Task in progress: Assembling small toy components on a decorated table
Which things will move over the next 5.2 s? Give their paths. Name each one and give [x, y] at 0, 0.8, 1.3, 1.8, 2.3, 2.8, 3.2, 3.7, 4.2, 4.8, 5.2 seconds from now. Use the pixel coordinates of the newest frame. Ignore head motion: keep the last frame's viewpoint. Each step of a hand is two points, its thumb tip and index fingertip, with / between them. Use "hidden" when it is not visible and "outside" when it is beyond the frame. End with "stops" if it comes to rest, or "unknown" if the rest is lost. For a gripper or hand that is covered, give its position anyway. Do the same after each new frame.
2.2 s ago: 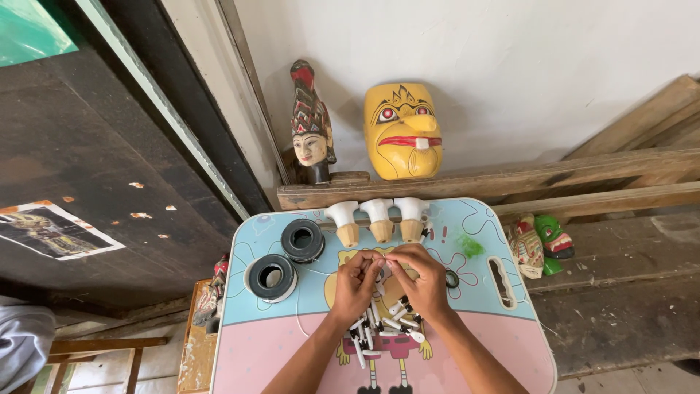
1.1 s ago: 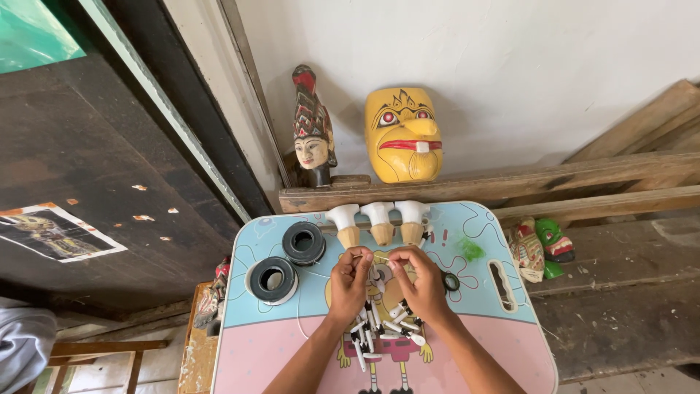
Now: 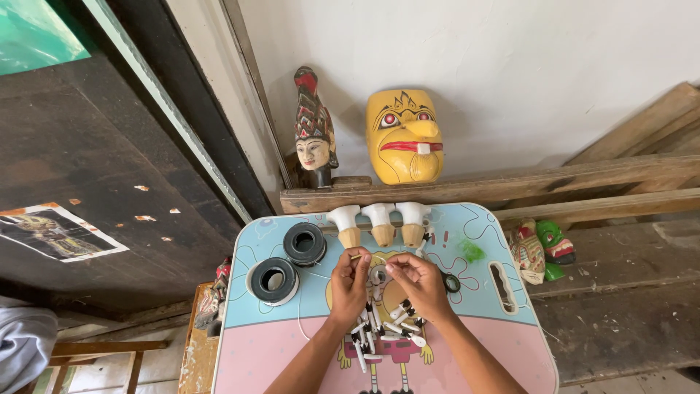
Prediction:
small white puppet arm piece with string: [376, 287] [381, 284] [380, 284] [379, 285] [382, 278] stops
left hand: [367, 256]/[372, 257] [383, 264]/[386, 267] [382, 264]/[386, 266] [385, 266]/[387, 260] [385, 266]/[387, 266] [384, 265]/[386, 268] [383, 265]/[385, 267] [382, 263]/[384, 265] stops

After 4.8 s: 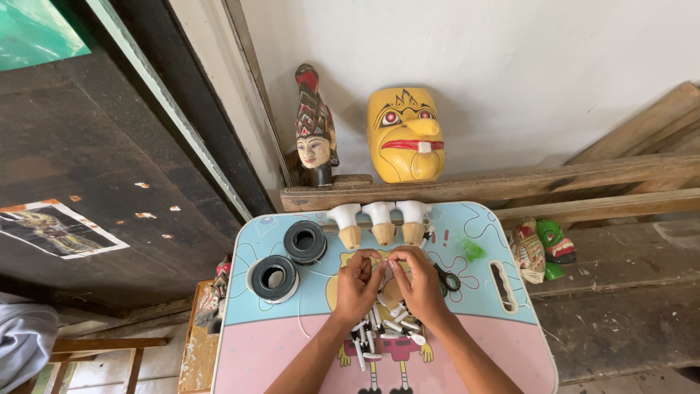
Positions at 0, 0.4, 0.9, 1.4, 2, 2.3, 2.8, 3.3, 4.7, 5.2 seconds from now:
left hand: [384, 263]/[380, 260] [381, 262]/[384, 260] [388, 264]/[390, 263] [374, 257]/[376, 268] [368, 254]/[372, 264] [374, 257]/[375, 265] [383, 263]/[386, 268] [385, 263]/[384, 272] [387, 265]/[389, 260] [366, 257]/[369, 260]

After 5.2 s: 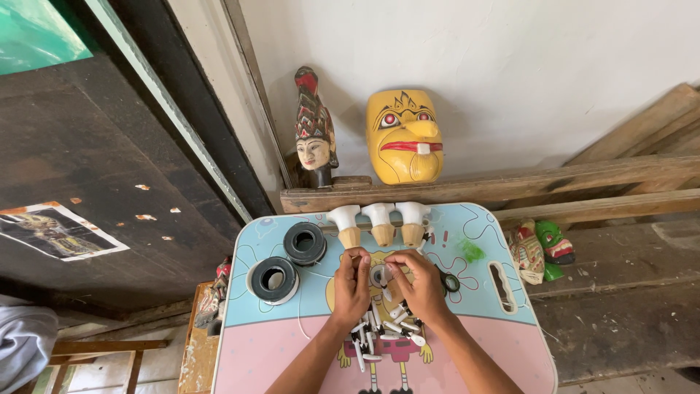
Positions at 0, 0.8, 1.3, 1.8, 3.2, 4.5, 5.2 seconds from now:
left hand: [366, 258]/[369, 261] [387, 265]/[382, 255] [380, 261]/[385, 261] [379, 260]/[384, 260] [382, 262]/[388, 259] [383, 264]/[390, 256] [375, 258]/[381, 260]

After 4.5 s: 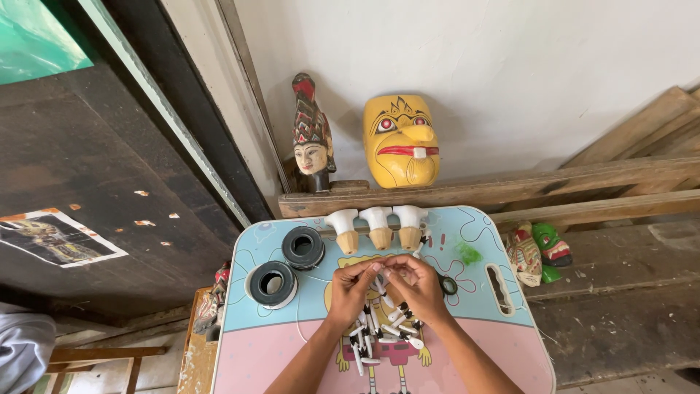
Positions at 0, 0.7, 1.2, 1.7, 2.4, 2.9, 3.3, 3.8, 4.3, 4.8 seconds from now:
left hand: [380, 267]/[387, 259] [372, 261]/[378, 263] [377, 263]/[379, 269] [368, 259]/[371, 268] [366, 260]/[371, 262] [379, 265]/[381, 269] [379, 266]/[383, 270] [384, 267]/[383, 269] [382, 267]/[385, 262] [382, 266]/[383, 267]

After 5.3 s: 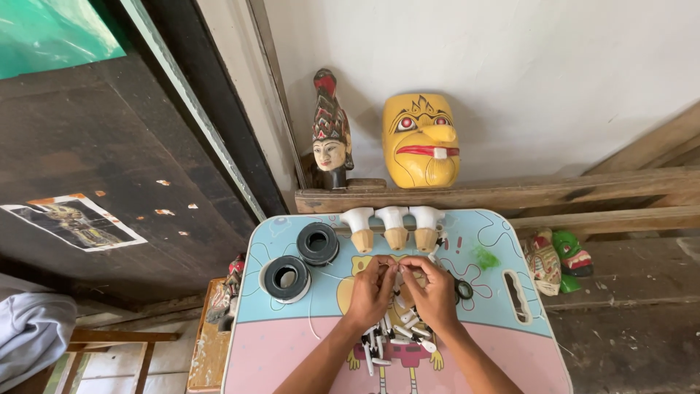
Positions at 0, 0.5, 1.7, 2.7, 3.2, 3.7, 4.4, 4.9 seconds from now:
left hand: [394, 268]/[396, 267] [395, 268]/[397, 268] [396, 267]/[398, 269] [397, 267]/[400, 267] [380, 258]/[382, 262] [384, 259]/[385, 265] [397, 271]/[399, 272] [395, 269]/[399, 273]

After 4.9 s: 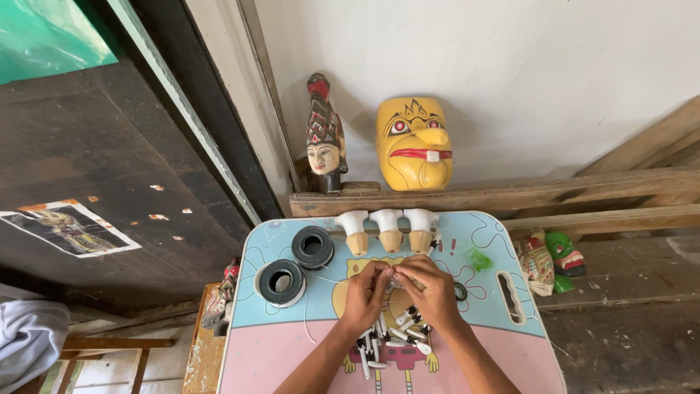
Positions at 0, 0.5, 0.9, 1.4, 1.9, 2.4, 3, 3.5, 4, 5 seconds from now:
left hand: [390, 271]/[393, 275] [392, 273]/[396, 264] [392, 272]/[395, 267] [396, 275]/[398, 265] [377, 262]/[377, 268] [385, 264]/[387, 268] [381, 263]/[382, 267] [380, 263]/[380, 267] [390, 270]/[392, 274] [390, 268]/[390, 261]

